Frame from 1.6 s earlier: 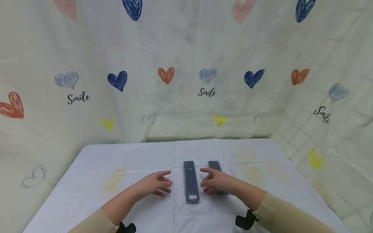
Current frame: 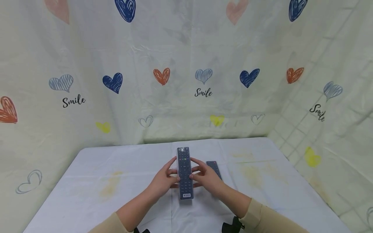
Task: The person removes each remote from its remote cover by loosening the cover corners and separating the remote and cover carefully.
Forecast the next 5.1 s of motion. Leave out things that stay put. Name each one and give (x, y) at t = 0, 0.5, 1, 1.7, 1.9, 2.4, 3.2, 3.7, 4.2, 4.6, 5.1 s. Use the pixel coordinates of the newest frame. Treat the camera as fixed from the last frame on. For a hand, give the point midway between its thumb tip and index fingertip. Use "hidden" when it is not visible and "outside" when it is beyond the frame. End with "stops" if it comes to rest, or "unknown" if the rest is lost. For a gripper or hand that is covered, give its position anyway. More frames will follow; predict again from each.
black remote control with white label: (185, 173) (185, 175) (186, 177) (188, 163) (188, 163) (185, 166) (180, 178) (179, 179) (178, 181) (182, 178) (181, 178)
translucent silicone remote cover: (185, 173) (185, 176) (186, 178) (188, 163) (188, 163) (185, 166) (180, 178) (179, 180) (178, 182) (182, 180) (181, 179)
left hand: (183, 168) (182, 168) (185, 171) (182, 178) (181, 179) (177, 174) (172, 164) (172, 161) (177, 160) (183, 160) (184, 159)
right hand: (194, 167) (195, 162) (195, 153) (202, 144) (202, 145) (200, 159) (196, 191) (197, 197) (196, 168) (187, 157) (187, 158)

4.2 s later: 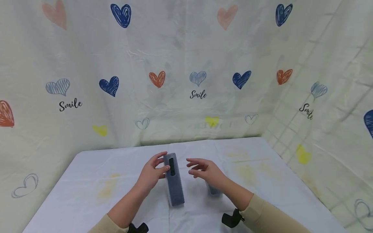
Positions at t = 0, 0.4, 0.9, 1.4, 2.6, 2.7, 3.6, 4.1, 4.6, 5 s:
right hand: (192, 167) (183, 157) (182, 157) (182, 157) (182, 160) (182, 160) (180, 161) (180, 161) (183, 159) (184, 158)

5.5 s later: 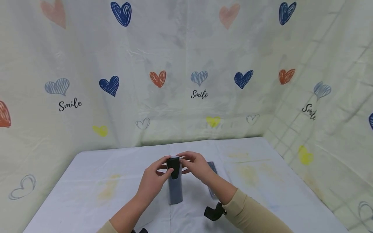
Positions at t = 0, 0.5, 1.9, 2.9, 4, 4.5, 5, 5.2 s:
black remote control with white label: (175, 181) (175, 181) (177, 176) stops
left hand: (177, 164) (178, 164) (176, 171) (173, 175) (174, 179) (174, 179) (175, 160) (178, 158)
right hand: (183, 159) (184, 161) (188, 170) (187, 176) stops

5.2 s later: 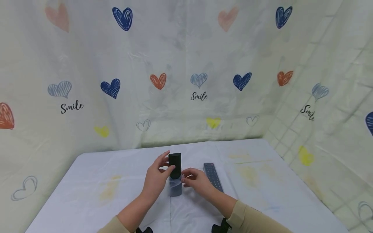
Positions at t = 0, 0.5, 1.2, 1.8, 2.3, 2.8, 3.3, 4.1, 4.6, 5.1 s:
translucent silicone remote cover: (175, 186) (176, 186) (175, 186) (176, 185) (174, 188) (173, 187) (168, 185) (174, 183) (175, 187) (177, 186)
left hand: (177, 159) (177, 159) (177, 159) (177, 158) (178, 159) (180, 161) (176, 161) (174, 157) (175, 159) (172, 164)
right hand: (186, 177) (190, 163) (185, 156) (185, 156) (184, 159) (183, 162) (181, 158) (180, 156) (179, 158) (184, 155)

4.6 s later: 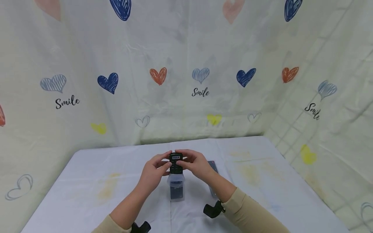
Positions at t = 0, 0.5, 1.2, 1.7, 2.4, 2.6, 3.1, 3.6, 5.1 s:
black remote control with white label: (177, 176) (179, 175) (186, 162) (187, 158) (190, 154) (191, 155) (187, 158) (189, 155) (193, 152)
translucent silicone remote cover: (177, 187) (178, 186) (184, 172) (185, 167) (186, 164) (186, 165) (184, 171) (184, 173) (178, 181)
left hand: (176, 158) (173, 164) (181, 178) (178, 178) (178, 175) (177, 178) stops
right hand: (181, 157) (185, 154) (197, 141) (199, 138) (206, 134) (206, 134) (200, 136) (201, 133) (210, 132)

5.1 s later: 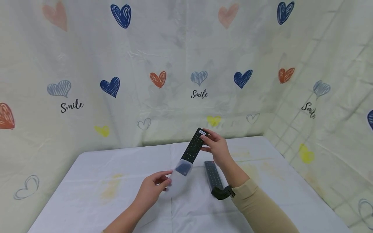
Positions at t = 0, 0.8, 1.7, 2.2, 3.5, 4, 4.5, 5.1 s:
black remote control with white label: (192, 151) (196, 153) (191, 177) (190, 177) (187, 173) (185, 172) (187, 184) (188, 189)
translucent silicone remote cover: (177, 179) (161, 184) (144, 191) stops
left hand: (177, 177) (161, 177) (140, 188) (165, 182) (176, 181) (176, 178) (176, 184) (176, 183)
right hand: (208, 132) (211, 134) (199, 155) (197, 154) (206, 156) (208, 156) (198, 176) (197, 186)

